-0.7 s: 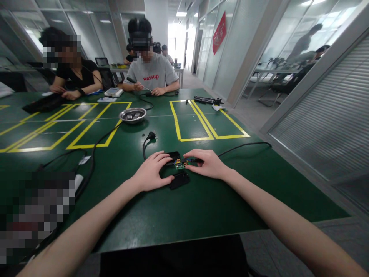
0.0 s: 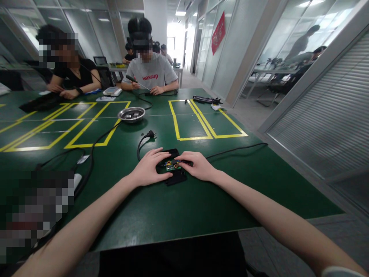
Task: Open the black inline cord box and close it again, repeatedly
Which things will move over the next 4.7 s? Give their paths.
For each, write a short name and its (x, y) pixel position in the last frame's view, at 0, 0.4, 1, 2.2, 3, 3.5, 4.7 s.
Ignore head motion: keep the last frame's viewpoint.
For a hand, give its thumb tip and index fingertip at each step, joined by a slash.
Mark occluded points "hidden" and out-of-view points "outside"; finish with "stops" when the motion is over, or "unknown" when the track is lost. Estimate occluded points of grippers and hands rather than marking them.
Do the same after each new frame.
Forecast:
black power cord with inline circuit board: (172, 165) (172, 165) (171, 162) (170, 173) (173, 175) (173, 171) (173, 164)
black cord box bottom shell: (176, 178) (176, 178) (172, 178) (172, 178) (174, 178) (173, 174) (174, 168)
left hand: (170, 174)/(171, 156) (164, 166)/(163, 166) (163, 162)/(163, 164) (164, 176)/(157, 175) (166, 177)/(164, 177) (166, 172)/(162, 174) (167, 171)/(166, 164)
right hand: (180, 163)/(174, 163) (180, 168)/(174, 159) (176, 172)/(171, 155) (182, 172)/(181, 171) (180, 169)/(185, 174) (180, 166)/(186, 171) (180, 159)/(175, 152)

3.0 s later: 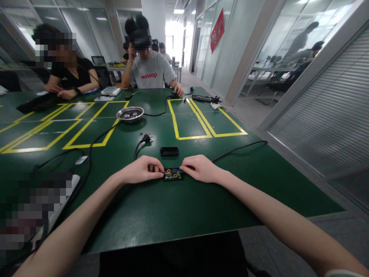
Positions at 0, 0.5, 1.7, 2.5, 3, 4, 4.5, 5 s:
black power cord with inline circuit board: (172, 174) (172, 170) (173, 164) (173, 166) (172, 168) (176, 171) (175, 170) (172, 172)
black cord box top cover: (170, 152) (170, 152) (170, 151) (172, 158) (172, 161) (176, 168) (175, 167) (171, 169)
black cord box bottom shell: (173, 178) (173, 174) (174, 168) (174, 169) (172, 170) (176, 173) (175, 172) (173, 175)
left hand: (165, 176)/(163, 176) (165, 171)/(161, 174) (166, 170)/(165, 163) (167, 171)/(165, 160) (168, 172)/(166, 164) (173, 174)/(172, 169) (174, 174)/(172, 168) (175, 170)/(169, 177)
right hand: (179, 168)/(185, 173) (179, 165)/(186, 170) (180, 158)/(175, 151) (182, 159)/(178, 152) (180, 166)/(180, 161) (176, 177)/(173, 167) (175, 176)/(176, 168) (178, 174)/(172, 166)

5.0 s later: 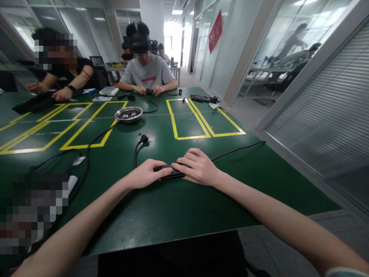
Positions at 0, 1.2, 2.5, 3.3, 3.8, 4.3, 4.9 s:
black power cord with inline circuit board: (171, 172) (174, 170) (252, 122) (234, 132) (233, 134) (240, 132) (237, 135)
black cord box top cover: (170, 169) (174, 168) (252, 120) (234, 130) (239, 130) hidden hidden
black cord box bottom shell: (172, 175) (174, 173) (252, 125) (233, 134) (231, 136) stops
left hand: (174, 170)/(168, 178) (173, 175)/(165, 173) (176, 186)/(182, 178) stops
right hand: (178, 174)/(171, 167) (175, 175)/(176, 169) (246, 121)/(251, 119) (228, 134)/(236, 132) (235, 132)/(241, 129) (231, 130)/(239, 130) (228, 136)/(235, 134)

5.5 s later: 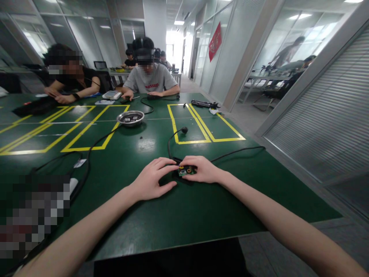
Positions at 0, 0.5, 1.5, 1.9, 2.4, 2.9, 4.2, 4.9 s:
black power cord with inline circuit board: (187, 171) (181, 174) (173, 168) (174, 169) (173, 171) (172, 167) (170, 163) (171, 176)
black cord box top cover: (176, 162) (168, 175) (169, 157) (168, 157) (167, 156) (169, 155) stops
black cord box bottom shell: (187, 178) (178, 185) (178, 185) (178, 185) (175, 184) (175, 183) (173, 179) (173, 179)
left hand: (175, 182)/(180, 171) (175, 188)/(175, 172) (170, 173)/(171, 159) (167, 172)/(170, 163) (165, 172)/(162, 173) (164, 169)/(161, 170) (162, 165)/(160, 165) (165, 178)/(162, 177)
right hand: (182, 177)/(177, 170) (178, 181)/(174, 171) (178, 169)/(174, 165) (179, 171)/(174, 165) (180, 179)/(177, 167) (178, 179)/(174, 164) (188, 155)/(195, 165) (186, 161)/(194, 171)

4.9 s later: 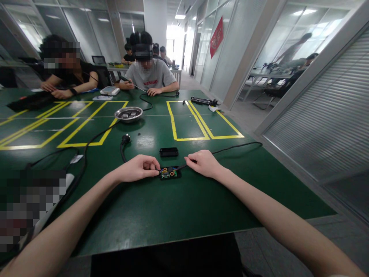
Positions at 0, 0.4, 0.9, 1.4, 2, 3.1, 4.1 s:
black power cord with inline circuit board: (169, 172) (169, 172) (170, 171) (170, 170) (171, 164) stops
black cord box top cover: (169, 152) (169, 152) (169, 152) (169, 152) (169, 152) (170, 161) (171, 163)
black cord box bottom shell: (171, 176) (169, 176) (170, 175) (171, 174) (172, 168) stops
left hand: (162, 175)/(159, 174) (162, 174)/(161, 175) (162, 170)/(159, 173) (161, 171)/(157, 175) (162, 164)/(162, 160) (164, 172)/(167, 159) (165, 171)/(168, 164)
right hand: (184, 158)/(192, 168) (178, 171)/(180, 174) (179, 165)/(183, 170) (178, 164)/(185, 169) (180, 156)/(176, 149) (179, 164)/(181, 159) (178, 175)/(172, 162)

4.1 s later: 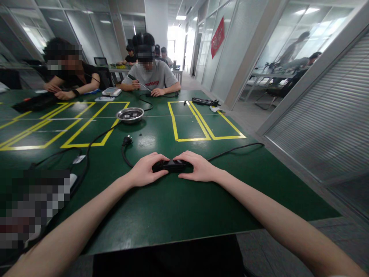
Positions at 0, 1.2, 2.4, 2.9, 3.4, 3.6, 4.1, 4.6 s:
black power cord with inline circuit board: (172, 167) (174, 167) (171, 169) (173, 167) (170, 170) (173, 170) (213, 130) (226, 130)
black cord box top cover: (172, 164) (174, 165) (170, 167) (173, 165) (168, 168) (171, 168) (213, 129) (226, 129)
black cord box bottom shell: (172, 170) (174, 170) (171, 172) (173, 169) (171, 173) (174, 173) (213, 133) (225, 133)
left hand: (166, 172)/(169, 164) (168, 170)/(171, 164) (174, 175)/(172, 165) (171, 171)/(170, 165) (172, 172)/(171, 167) (172, 170)/(169, 170) (170, 173)/(177, 162) (172, 177)/(176, 171)
right hand: (179, 175)/(173, 163) (177, 172)/(174, 164) (178, 172)/(170, 163) (176, 173)/(176, 164) (176, 175)/(166, 165) (176, 179)/(166, 165) (209, 133)/(211, 125) (221, 133)/(226, 128)

